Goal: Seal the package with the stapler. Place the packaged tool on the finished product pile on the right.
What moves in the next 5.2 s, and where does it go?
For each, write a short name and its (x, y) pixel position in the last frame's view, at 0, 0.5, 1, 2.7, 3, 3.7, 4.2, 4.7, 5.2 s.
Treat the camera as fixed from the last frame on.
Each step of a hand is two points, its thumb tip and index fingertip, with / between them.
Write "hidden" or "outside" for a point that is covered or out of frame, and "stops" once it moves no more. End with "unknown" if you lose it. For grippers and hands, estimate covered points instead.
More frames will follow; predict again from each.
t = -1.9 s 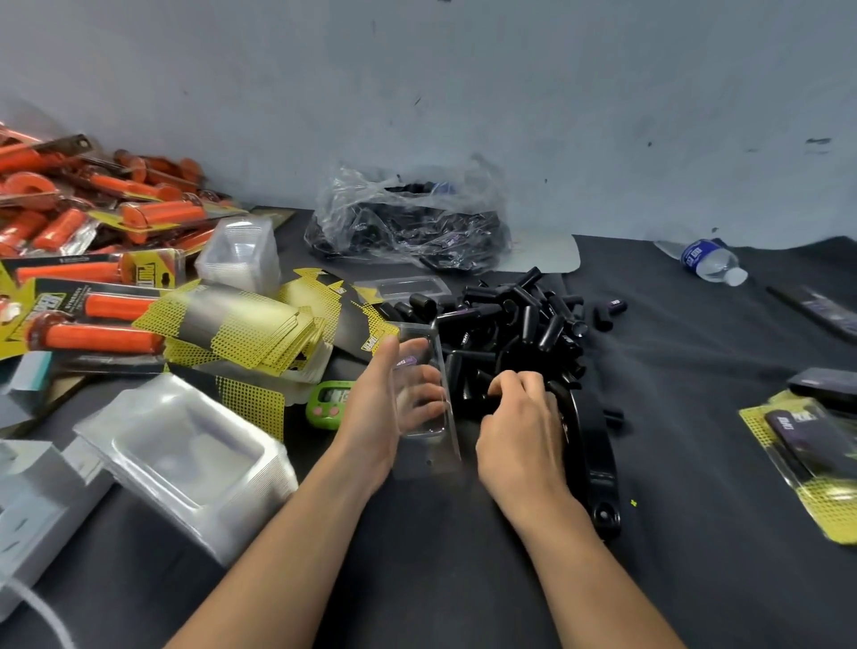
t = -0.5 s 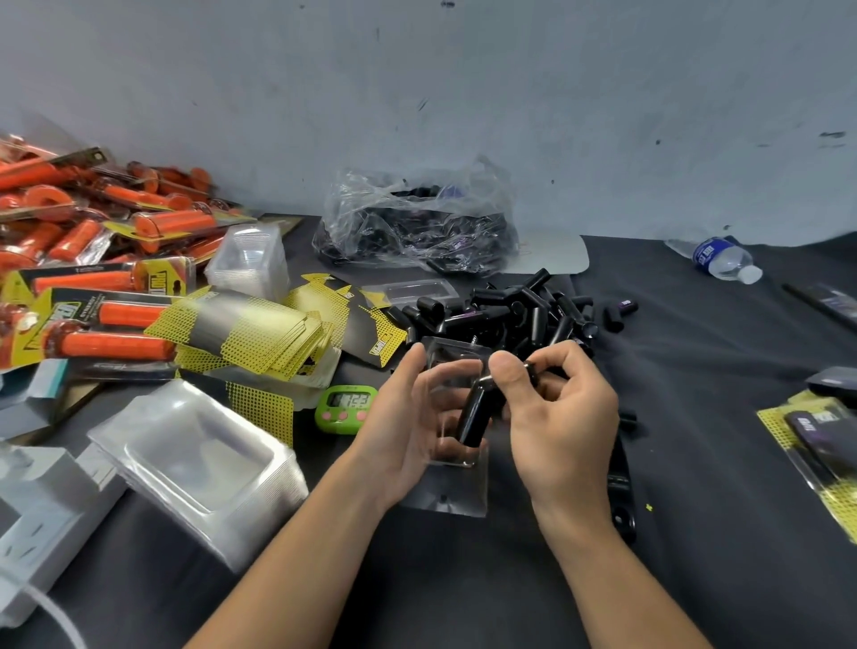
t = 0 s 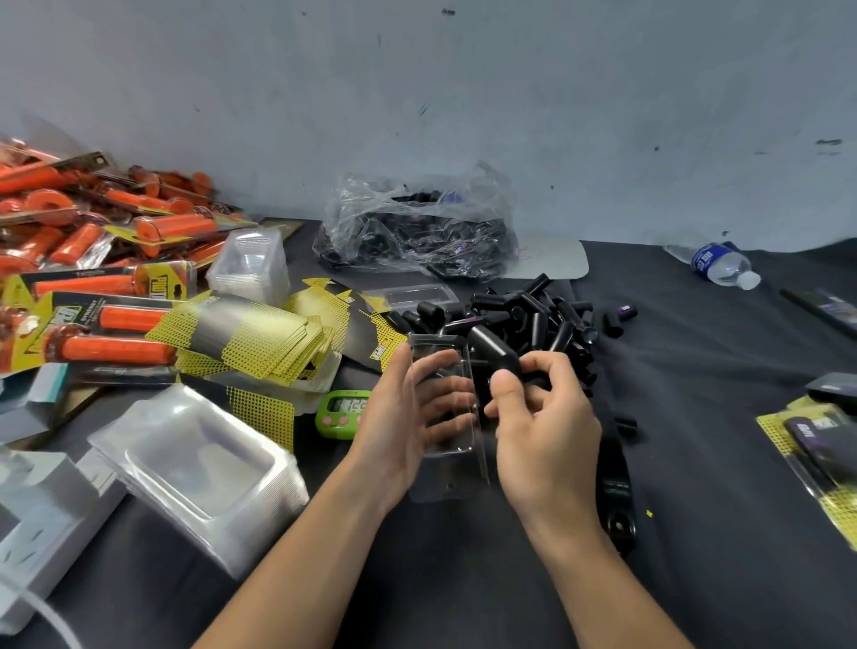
clear plastic blister shell: (446, 415) (459, 409) (442, 408) hidden (446, 419) (428, 371) (417, 354) (463, 379) (481, 380)
black L-shaped tool: (498, 353) (471, 387) (448, 406) hidden (437, 407) (413, 358) (412, 355) (461, 377) (477, 375)
yellow card with white back: (232, 332) (232, 332) (232, 332) (207, 332) (398, 292) (452, 455) (456, 449) (474, 496) (484, 484)
left hand: (406, 341)/(458, 358) (424, 350)/(472, 354) (396, 345)/(452, 351) unknown
right hand: (496, 371)/(509, 374) (478, 392)/(489, 439) (473, 408)/(446, 364) (279, 343)/(258, 349) (460, 319)/(453, 317) (503, 491)/(496, 486) (506, 475)/(496, 475) (483, 450)/(491, 456) (506, 440)/(513, 453)

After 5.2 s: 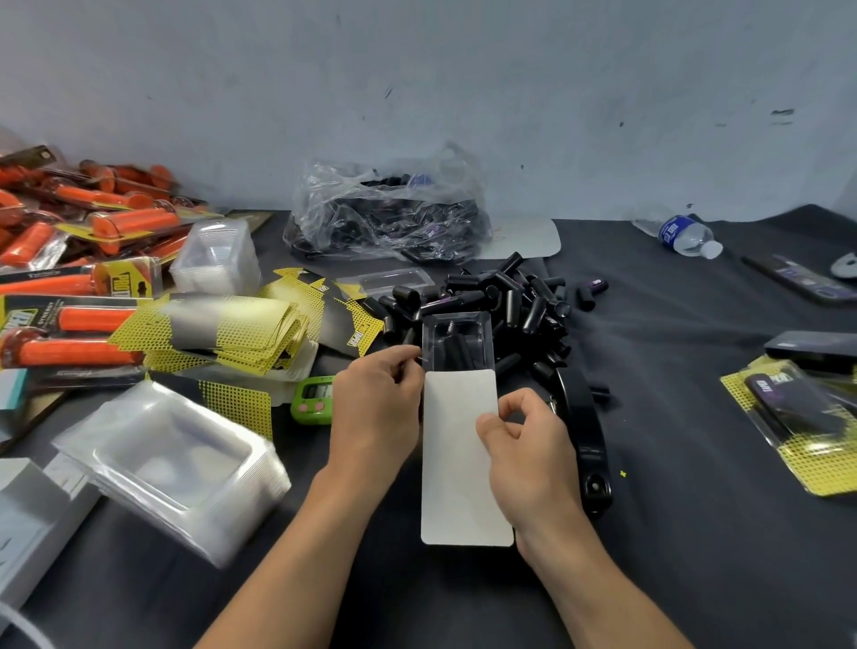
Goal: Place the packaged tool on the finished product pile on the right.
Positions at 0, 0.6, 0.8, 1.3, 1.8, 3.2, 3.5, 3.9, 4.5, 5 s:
clear plastic blister shell: (458, 359) (446, 360) (446, 365) (451, 366) (444, 368) (477, 356) (472, 347) (473, 350) (471, 330) hidden
black L-shaped tool: (454, 353) (440, 360) (439, 365) (444, 367) (439, 367) hidden hidden hidden hidden hidden
yellow card with white back: (465, 458) (461, 469) (463, 472) (462, 468) (461, 469) (482, 449) (473, 443) (478, 443) (468, 414) (443, 420)
left hand: (409, 356)/(418, 344) (409, 363)/(417, 366) (408, 374)/(420, 372) (422, 395)/(419, 355) (413, 405)/(416, 339) (454, 457)/(453, 347) (434, 445)/(449, 354) (444, 440)/(453, 361) (458, 413)/(468, 363) (417, 356)/(422, 342)
right hand: (484, 414)/(491, 427) (476, 422)/(487, 433) (479, 424)/(488, 433) (481, 428)/(488, 436) (473, 426)/(481, 431) (474, 408)/(492, 398) (472, 406)/(483, 393) (475, 402)/(485, 399) (459, 421)/(477, 376) (449, 418)/(450, 402)

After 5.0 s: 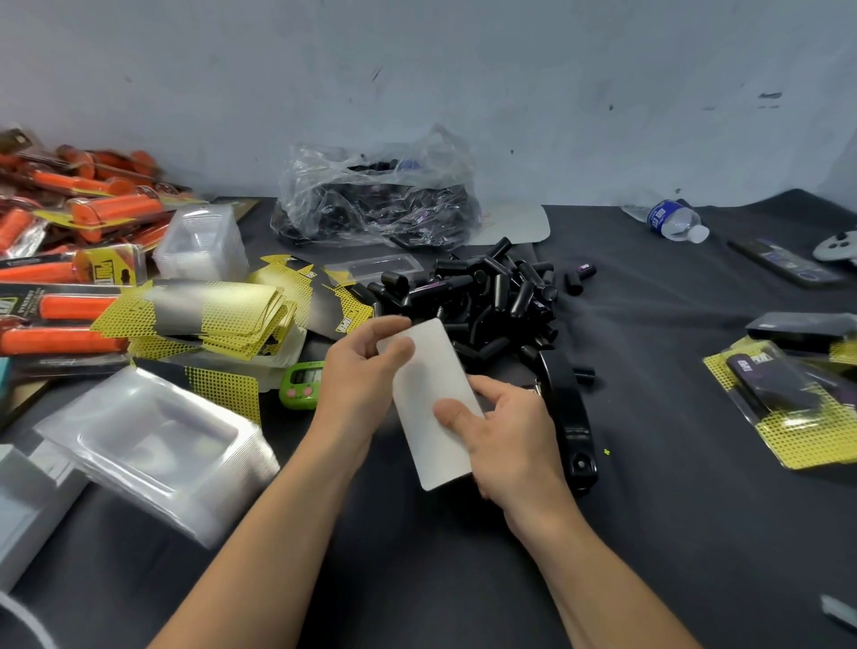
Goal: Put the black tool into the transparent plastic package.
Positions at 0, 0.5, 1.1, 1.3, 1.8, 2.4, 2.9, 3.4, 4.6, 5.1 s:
clear plastic blister shell: hidden hidden (412, 380) (394, 380) (421, 369) (409, 366) (392, 358) (389, 359) (359, 340) (378, 337)
black L-shaped tool: hidden hidden (408, 374) (391, 363) (414, 365) (404, 362) (380, 352) (377, 354) (345, 344) (366, 343)
yellow card with white back: (431, 403) (424, 378) (418, 389) (396, 385) (423, 371) (412, 370) (395, 361) (391, 361) (361, 342) (379, 338)
black stapler: (568, 419) (568, 419) (568, 419) (568, 419) (568, 419) (544, 392) (509, 412) (507, 407) (464, 429) (448, 447)
left hand: (405, 340)/(409, 326) (389, 325)/(375, 313) (388, 344)/(378, 303) (365, 356)/(385, 291) (422, 337)/(447, 327) (416, 347)/(424, 333) (382, 325)/(407, 316) (383, 327)/(406, 318) (356, 318)/(361, 297) (370, 316)/(377, 291)
right hand: (437, 400)/(438, 384) (457, 419)/(459, 399) (407, 427)/(438, 420) (427, 413)/(451, 404) (451, 410)/(448, 394) (527, 416)/(528, 407) (500, 439)/(483, 394) (497, 439)/(481, 388) (472, 478)/(460, 408) (447, 505)/(436, 392)

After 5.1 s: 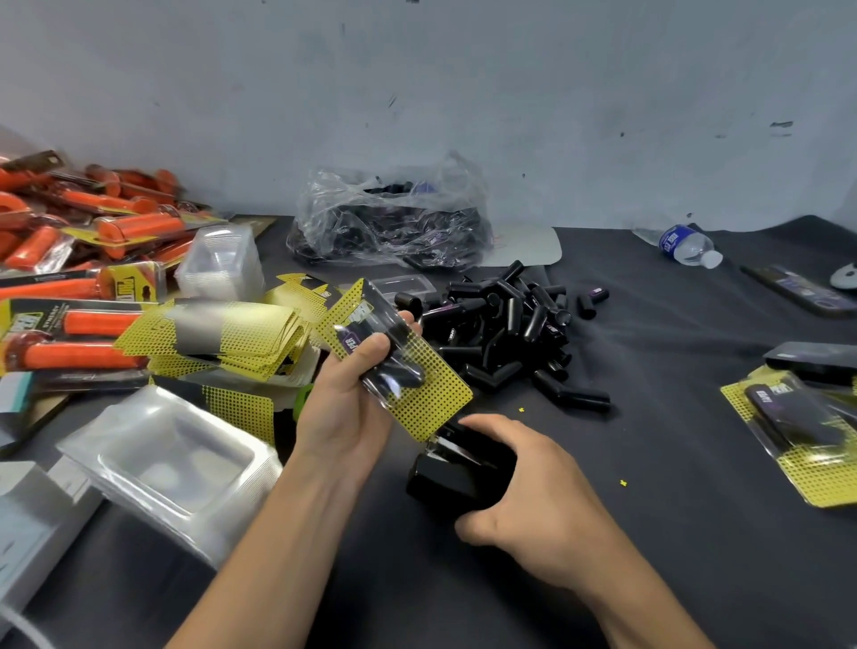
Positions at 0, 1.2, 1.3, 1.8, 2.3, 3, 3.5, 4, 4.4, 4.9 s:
clear plastic blister shell: (394, 360) (418, 360) (419, 361) (418, 361) (421, 366) (409, 384) (424, 393) (432, 421) (426, 408) (493, 387)
black L-shaped tool: (382, 365) (410, 372) (411, 372) (410, 373) (413, 375) (396, 380) (416, 400) (415, 417) (404, 400) (475, 376)
yellow card with white back: (395, 361) (421, 363) (421, 363) (421, 364) (423, 369) (411, 387) (425, 396) (433, 423) (429, 412) (496, 391)
black stapler: (463, 475) (471, 459) (471, 458) (468, 457) (472, 457) (528, 459) (543, 429) (543, 429) (543, 429) (556, 435)
left hand: (387, 340)/(393, 314) (420, 348)/(431, 323) (418, 350)/(429, 323) (411, 352)/(424, 320) (414, 354)/(430, 328) (407, 354)/(419, 343) (434, 379)/(443, 355) (401, 341)/(421, 344) (378, 337)/(394, 340) (443, 389)/(461, 363)
right hand: (461, 534)/(451, 417) (446, 519)/(450, 445) (448, 518)/(450, 444) (444, 515)/(446, 441) (445, 516)/(444, 445) (495, 438)/(509, 415) (486, 427)/(477, 386) (454, 476)/(438, 440) (452, 456)/(448, 432) (516, 430)/(505, 410)

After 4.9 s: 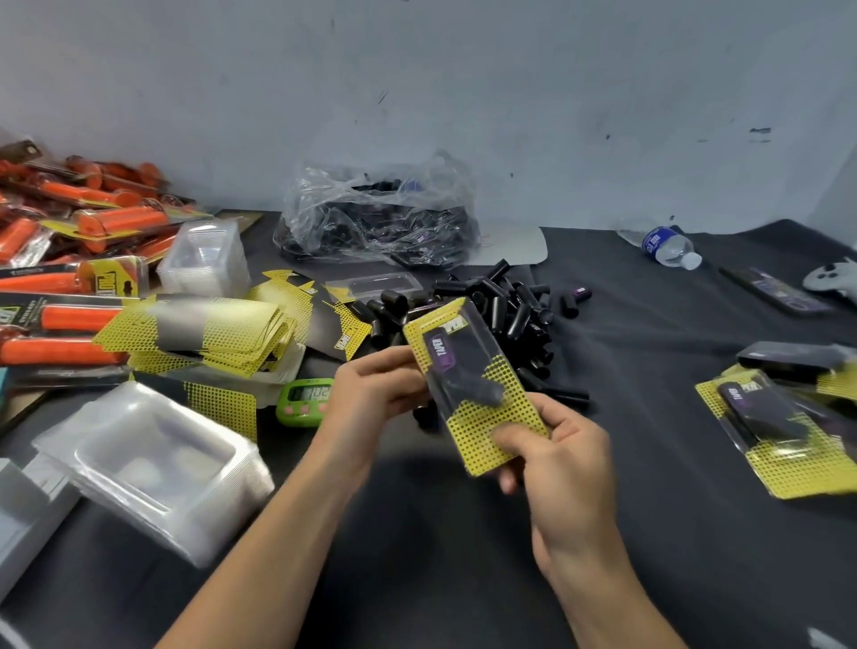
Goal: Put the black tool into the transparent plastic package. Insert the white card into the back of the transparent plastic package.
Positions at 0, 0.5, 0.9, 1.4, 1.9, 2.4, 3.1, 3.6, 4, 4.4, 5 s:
clear plastic blister shell: (473, 384) (650, 426) (799, 416) (733, 428) stops
black L-shaped tool: (455, 373) (627, 406) (772, 393) (717, 413) stops
yellow card with white back: (475, 388) (649, 430) (797, 419) (737, 431) stops
black stapler: (525, 431) (532, 434) (525, 432) (497, 411) (506, 410) (516, 413) (516, 413) (516, 413) (516, 413) (516, 413) (548, 413)
clear plastic blister shell: hidden hidden hidden hidden hidden hidden hidden hidden (130, 346) (281, 426) (385, 406)
stack of clear plastic blister shells: (154, 467) (154, 467) (154, 467) (154, 467) (154, 467) (145, 477) (182, 458) (154, 470) (158, 460) stops
left hand: (424, 386)/(442, 360) (512, 442)/(511, 407) (503, 442)/(510, 419) (466, 421)/(489, 392) (415, 372)/(448, 339) (134, 410)/(136, 377) (138, 415)/(116, 375) (136, 389)/(102, 356) (80, 307)/(66, 290) (246, 373)/(244, 378) (379, 370)/(375, 340)
right hand: (495, 426)/(483, 406) (696, 446)/(698, 428) outside (530, 428)/(537, 389) (404, 436)/(401, 397) (205, 345)/(196, 298) (191, 338)/(189, 309) (184, 417)/(170, 364) (199, 365)/(205, 372) (321, 411)/(313, 416) (449, 369)/(435, 391)

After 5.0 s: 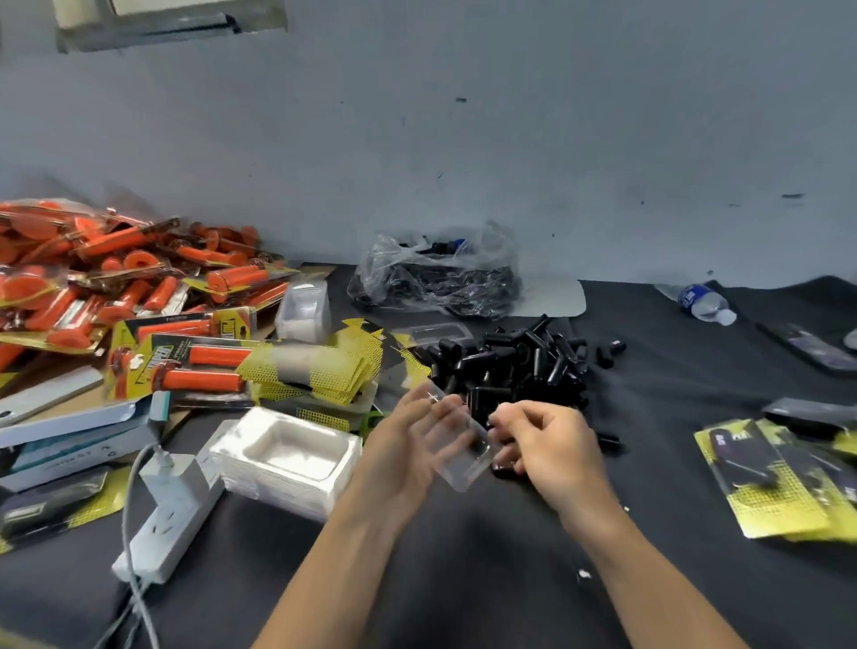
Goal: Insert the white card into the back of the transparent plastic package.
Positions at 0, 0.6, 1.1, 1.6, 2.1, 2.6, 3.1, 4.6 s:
black stapler: (581, 451) (614, 453) (629, 458) stops
clear plastic blister shell: (450, 436) (453, 436) (444, 429) (451, 427) (460, 434) (471, 443) (484, 437) (488, 455)
black L-shaped tool: hidden hidden (490, 395) (508, 443) (492, 426) (495, 438) (486, 457) (473, 463)
left hand: (447, 409)/(442, 385) (438, 404)/(445, 409) (421, 393)/(439, 399) (441, 398)/(450, 400) (434, 384)/(463, 405) (454, 390)/(494, 416) (471, 398)/(502, 404) (470, 409)/(509, 411)
right hand: (499, 410)/(488, 427) (641, 460)/(619, 425) (523, 437)/(501, 399) (528, 424)/(529, 418) (514, 434)/(519, 418) (509, 422)/(516, 412) (496, 463)/(492, 433) (488, 456)/(472, 422)

